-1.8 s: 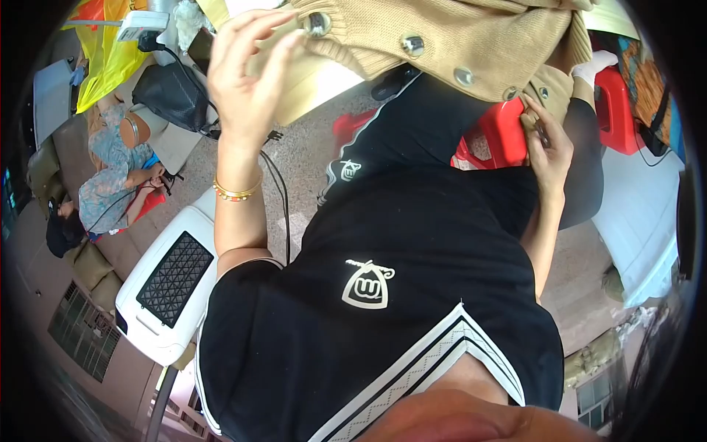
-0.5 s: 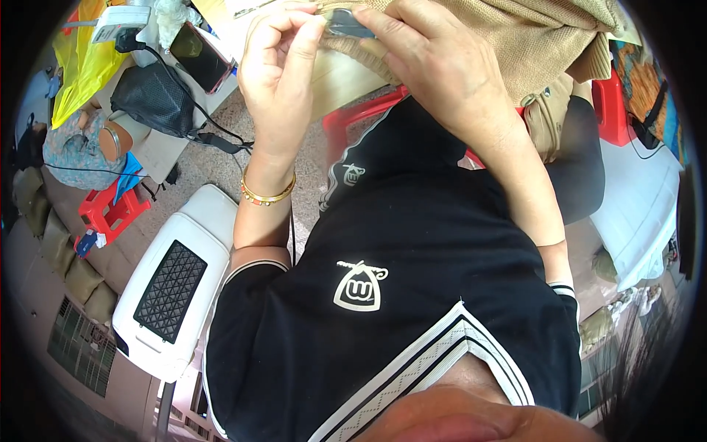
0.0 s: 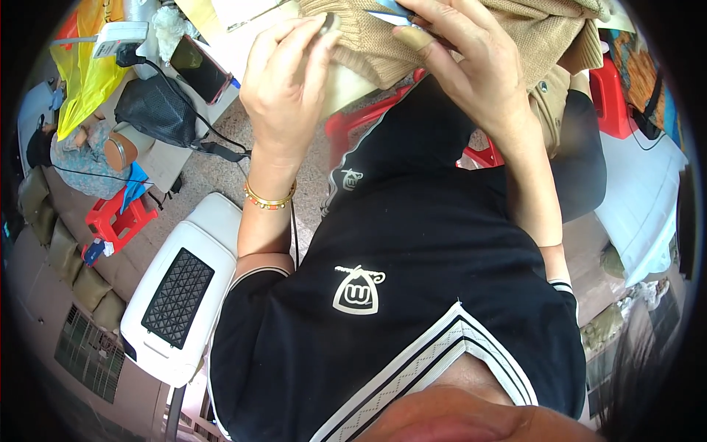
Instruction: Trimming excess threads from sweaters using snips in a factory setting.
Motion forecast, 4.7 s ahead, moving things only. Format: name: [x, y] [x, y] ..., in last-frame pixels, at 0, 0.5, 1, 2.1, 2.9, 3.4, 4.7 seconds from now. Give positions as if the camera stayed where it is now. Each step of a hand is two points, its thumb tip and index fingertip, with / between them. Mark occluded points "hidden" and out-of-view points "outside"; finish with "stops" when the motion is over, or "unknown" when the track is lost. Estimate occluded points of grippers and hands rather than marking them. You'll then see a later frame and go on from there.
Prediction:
tan knit cardigan with buttons: [519, 28] [526, 27] [522, 21] [522, 40] [444, 55] [409, 30] [391, 12]
metal thread snips: [395, 14] [371, 16] [356, 21] [358, 26] [508, 89] [478, 77] [451, 58]
left hand: [330, 40]/[319, 22] [319, 33]/[321, 15] [320, 32]/[321, 15] [322, 34]/[324, 17] [408, 57]/[418, 39] [396, 36]/[405, 27] [402, 41]/[392, 28]
right hand: [407, 33]/outside [387, 30]/outside [383, 26]/[370, 2] [387, 35]/[363, 9] [497, 99]/[509, 64] [472, 85]/[480, 58] [448, 69]/[448, 45]

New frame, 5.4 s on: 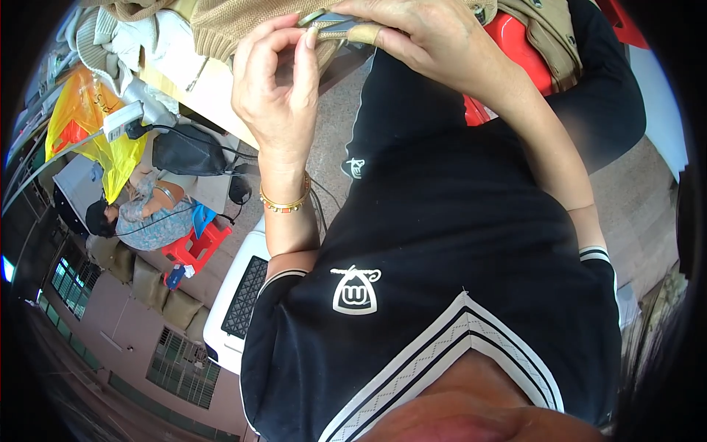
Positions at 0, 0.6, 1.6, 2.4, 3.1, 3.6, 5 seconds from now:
tan knit cardigan with buttons: [276, 11] [278, 11] [266, 30] [332, 5] outside [336, 4] outside
metal thread snips: [345, 22] [346, 23] [424, 33] [415, 40] [419, 42] [420, 41] [439, 35]
left hand: [313, 34]/[299, 33] [311, 38]/[305, 34] [220, 72]/[213, 61] [315, 25]/[300, 5] [328, 23]/[306, 19] [311, 24]/[310, 14] [336, 14]/[323, 11]
right hand: [355, 34]/[337, 10] [360, 31]/[340, 15] [423, 53]/[408, 20] [416, 55]/[395, 23] [423, 56]/[400, 28] [427, 55]/[404, 30] [443, 48]/[424, 21]

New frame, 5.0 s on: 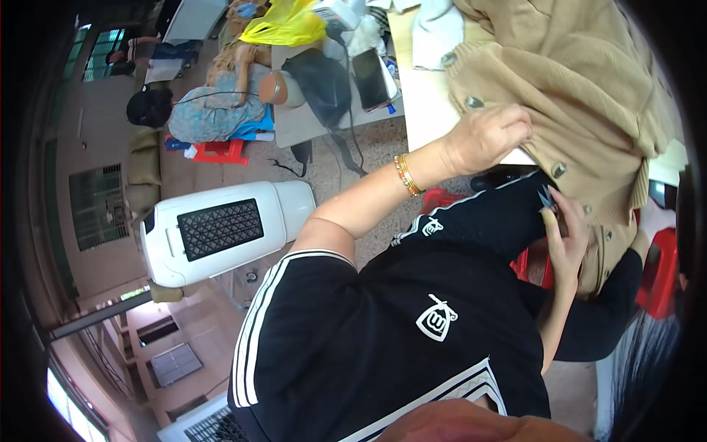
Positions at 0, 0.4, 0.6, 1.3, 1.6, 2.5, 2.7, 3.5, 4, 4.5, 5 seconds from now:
tan knit cardigan with buttons: [574, 99] [570, 79] [575, 100] [507, 128] [505, 125] [502, 127] [500, 128] [535, 94] [527, 86] [537, 108] [534, 105]
metal thread snips: [550, 204] [553, 202] [556, 202] [534, 130] [536, 130] [531, 132] [528, 131] [560, 189] [573, 219] stops
left hand: [526, 143]/[525, 135] [527, 137]/[526, 129] [525, 135]/[527, 128] [504, 106]/[504, 100] [504, 103]/[504, 97] [504, 104]/[506, 100] [504, 103]/[506, 100] [546, 171]/[550, 162] [541, 172]/[552, 161] [543, 187]/[551, 179] [541, 187]/[550, 182]
right hand: [545, 212]/[551, 190] [546, 210]/[553, 189] [549, 211]/[556, 187] [544, 142]/[550, 127] [540, 141]/[545, 124] [537, 144]/[534, 127] [536, 141]/[533, 125] [594, 230]/[603, 215] [563, 221]/[572, 203] [560, 229]/[576, 207] [559, 226]/[579, 205]

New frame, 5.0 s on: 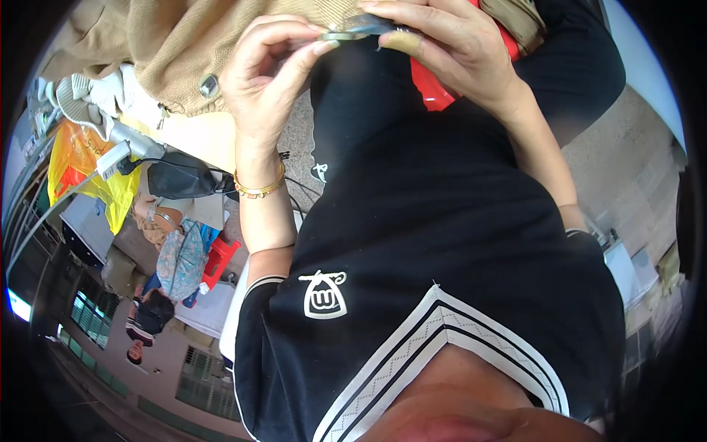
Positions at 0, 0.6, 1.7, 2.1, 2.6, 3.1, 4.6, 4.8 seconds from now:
tan knit cardigan with buttons: [193, 39] outside outside outside outside outside [212, 46] [207, 48]
metal thread snips: [381, 25] outside outside outside outside outside [402, 34] [382, 31]
left hand: [321, 46]/[317, 31] [376, 23]/[353, 9] [377, 15]/[372, 12] [378, 15]/[364, 17] [380, 16]/[365, 16] [353, 23]/[346, 19] [326, 22]/[318, 18] [321, 22]/[315, 20]
right hand: [388, 43]/[367, 0] outside outside outside outside [447, 3]/outside [384, 47]/[373, 14] [379, 45]/[369, 13]

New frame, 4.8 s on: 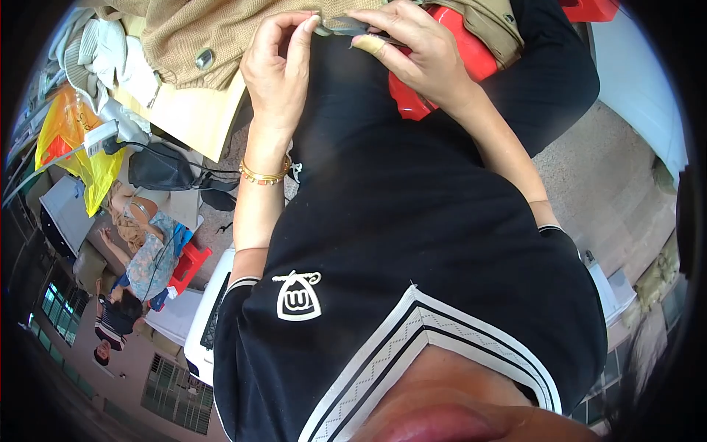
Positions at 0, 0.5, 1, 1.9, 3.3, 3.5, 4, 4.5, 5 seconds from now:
tan knit cardigan with buttons: [210, 31] [216, 32] [214, 30] [254, 17] [241, 36] [232, 38] [240, 32] [231, 28] [246, 30]
metal thread snips: [365, 30] [348, 27] [338, 28] [429, 3] [323, 35] [327, 31] [322, 37] [304, 42] [337, 22]
left hand: [313, 21]/[308, 19] [313, 25]/[308, 19] [317, 22]/[310, 19] [174, 55]/[181, 32] [279, 54]/[270, 51] [290, 53]/[270, 46] [285, 51]/[277, 49] [270, 46]/[262, 45] [278, 52]/[272, 38]
right hand: [361, 43]/[355, 12] [354, 42]/[345, 8] [362, 42]/[342, 10] [429, 24]/[425, 0] [324, 39]/[316, 17] [333, 37]/[324, 14] [326, 46]/[314, 18] [311, 50]/[292, 20] [330, 25]/outside

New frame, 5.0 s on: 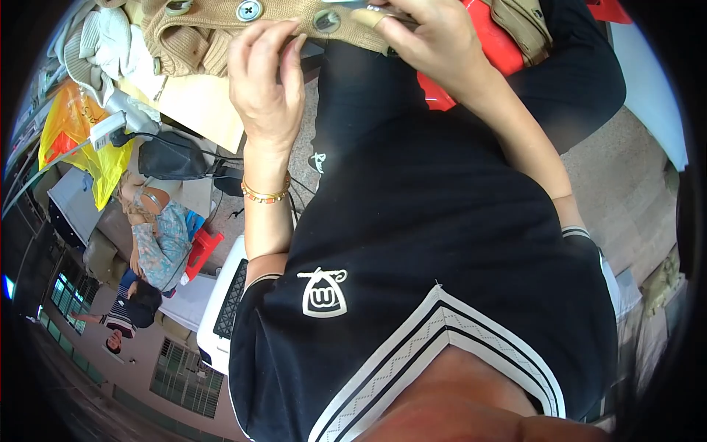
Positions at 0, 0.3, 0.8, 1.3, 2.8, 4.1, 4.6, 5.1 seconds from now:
tan knit cardigan with buttons: [265, 13] [237, 30] [220, 36] [229, 16] [223, 19] [287, 7] [278, 8] [276, 3]
metal thread snips: [370, 7] [400, 12] [398, 16] [361, 16] [351, 6] [505, 30] [440, 45] [469, 34]
left hand: [301, 37]/[295, 22] [302, 32]/[314, 8] [315, 31]/[326, 9] [305, 20]/[307, 7] [298, 14]/[301, 1] [391, 59]/[385, 40] [382, 49]/[378, 35] [370, 27]/[362, 20]
right hand: [362, 10]/outside [396, 17]/outside [390, 22]/outside [373, 21]/outside [367, 13]/outside [463, 24]/outside [412, 72]/outside [434, 43]/[433, 15]

